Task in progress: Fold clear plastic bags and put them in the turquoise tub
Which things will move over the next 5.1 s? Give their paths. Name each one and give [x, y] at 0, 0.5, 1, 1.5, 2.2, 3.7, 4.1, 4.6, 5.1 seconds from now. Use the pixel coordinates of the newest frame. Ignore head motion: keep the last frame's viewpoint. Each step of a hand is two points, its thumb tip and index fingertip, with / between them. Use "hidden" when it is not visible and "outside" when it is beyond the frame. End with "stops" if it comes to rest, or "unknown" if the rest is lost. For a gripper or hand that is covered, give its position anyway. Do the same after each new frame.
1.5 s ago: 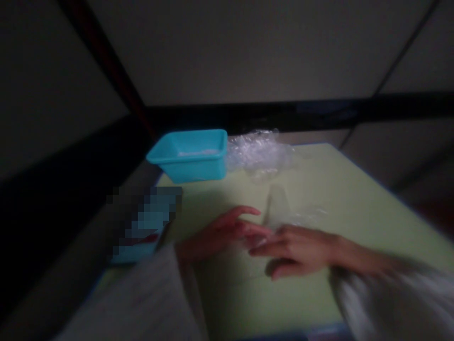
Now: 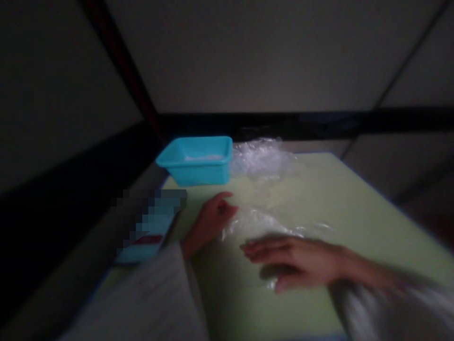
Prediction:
clear plastic bag: [270, 234] [272, 238] [273, 236] [273, 234] [272, 238] [271, 237] [272, 236] [287, 234] [278, 234]
left hand: [237, 209]/[235, 198] [233, 216]/[236, 199] [235, 211]/[236, 206] [232, 212]/[235, 213] [228, 210]/[232, 212] [241, 235]/[247, 210] [239, 235]/[246, 209] [302, 237]/[286, 210] [273, 232]/[265, 208]
right hand: [276, 290]/[249, 261] [284, 233]/[273, 226] [281, 212]/[273, 197] [286, 193]/[281, 192] [292, 200]/[285, 186] [289, 236]/[276, 200] [296, 243]/[288, 205] unknown

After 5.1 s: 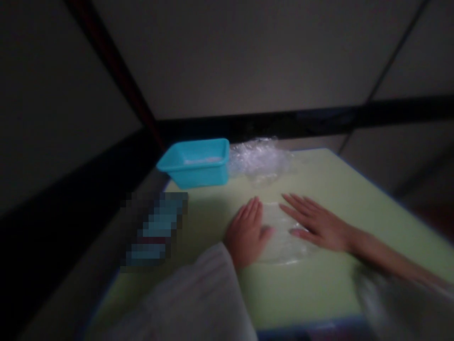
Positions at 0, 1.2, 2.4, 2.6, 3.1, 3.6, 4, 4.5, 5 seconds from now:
clear plastic bag: [277, 230] [275, 233] [281, 234] [281, 234] [278, 234] [275, 235] [268, 235] [262, 238] [260, 233]
left hand: [272, 228]/[263, 206] [252, 230]/[246, 208] [281, 284]/[283, 236] [281, 287]/[282, 238] [261, 276]/[272, 237] [255, 270]/[263, 247] [267, 313]/[278, 269] outside/[293, 290] [286, 338]/[288, 283]
right hand: [294, 235]/[281, 207] [303, 226]/[296, 195] [312, 220]/[304, 193] [312, 221]/[303, 193] [324, 203]/[312, 184] [314, 202]/[299, 194] [275, 196]/[262, 189] [288, 201]/[269, 189] [299, 206]/[283, 199]

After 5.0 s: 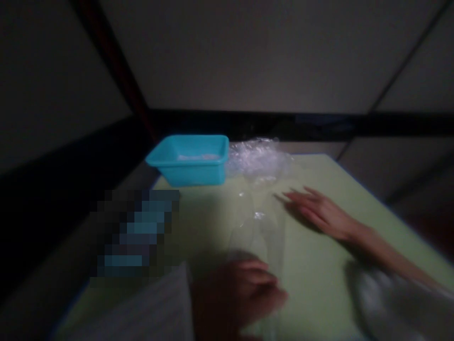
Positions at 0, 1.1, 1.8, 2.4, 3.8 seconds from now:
right hand: [299, 213]/[283, 205] [299, 245]/[282, 234] [286, 225]/[280, 199] [283, 229]/[278, 191] [295, 213]/[294, 214]

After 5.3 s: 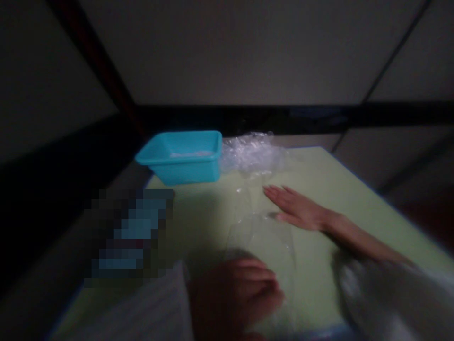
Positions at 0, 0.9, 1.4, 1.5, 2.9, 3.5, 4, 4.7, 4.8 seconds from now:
clear plastic bag: [260, 242] [261, 251] [262, 240] [262, 243] [262, 252] stops
left hand: outside/[286, 303] [236, 227]/[246, 212] [235, 217]/[244, 206] [234, 216]/[244, 205] [238, 222]/[242, 199] [250, 276]/[259, 228] [247, 268]/[255, 224] unknown

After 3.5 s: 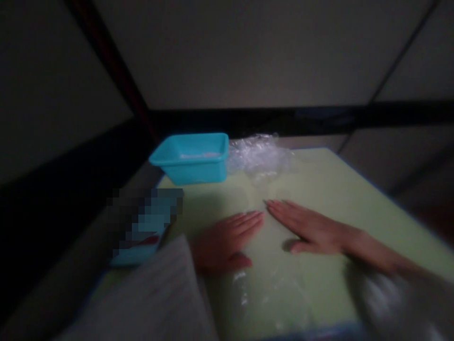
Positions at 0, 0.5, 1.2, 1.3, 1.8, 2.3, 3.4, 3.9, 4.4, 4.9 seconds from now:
clear plastic bag: [268, 248] [268, 246] [268, 248] [269, 248] [268, 247] [268, 247] [265, 247] [266, 221] [268, 212] [263, 210]
right hand: [290, 255]/[272, 209] [291, 260]/[267, 223] [288, 260]/[265, 220] [287, 260]/[265, 218] [291, 251]/[266, 213] [297, 230]/[267, 203] [298, 300]/[306, 307] [294, 228]/[295, 230] unknown

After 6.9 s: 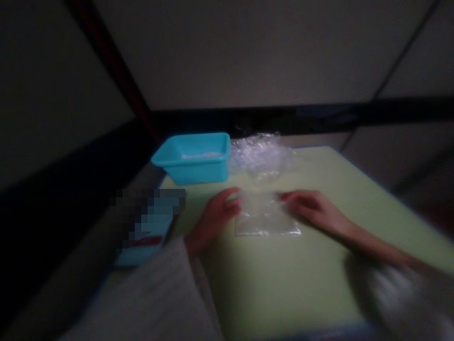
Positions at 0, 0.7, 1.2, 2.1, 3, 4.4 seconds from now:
left hand: [242, 208]/[239, 192] [250, 226]/[256, 205] [262, 261]/[263, 222] [257, 223]/[256, 200] [248, 224]/[249, 200] [246, 241]/[250, 224]
right hand: [289, 207]/[284, 207] [281, 232]/[272, 208] [280, 270]/[268, 218] [271, 227]/[266, 198] [283, 233]/[271, 207] [300, 232]/[302, 233]

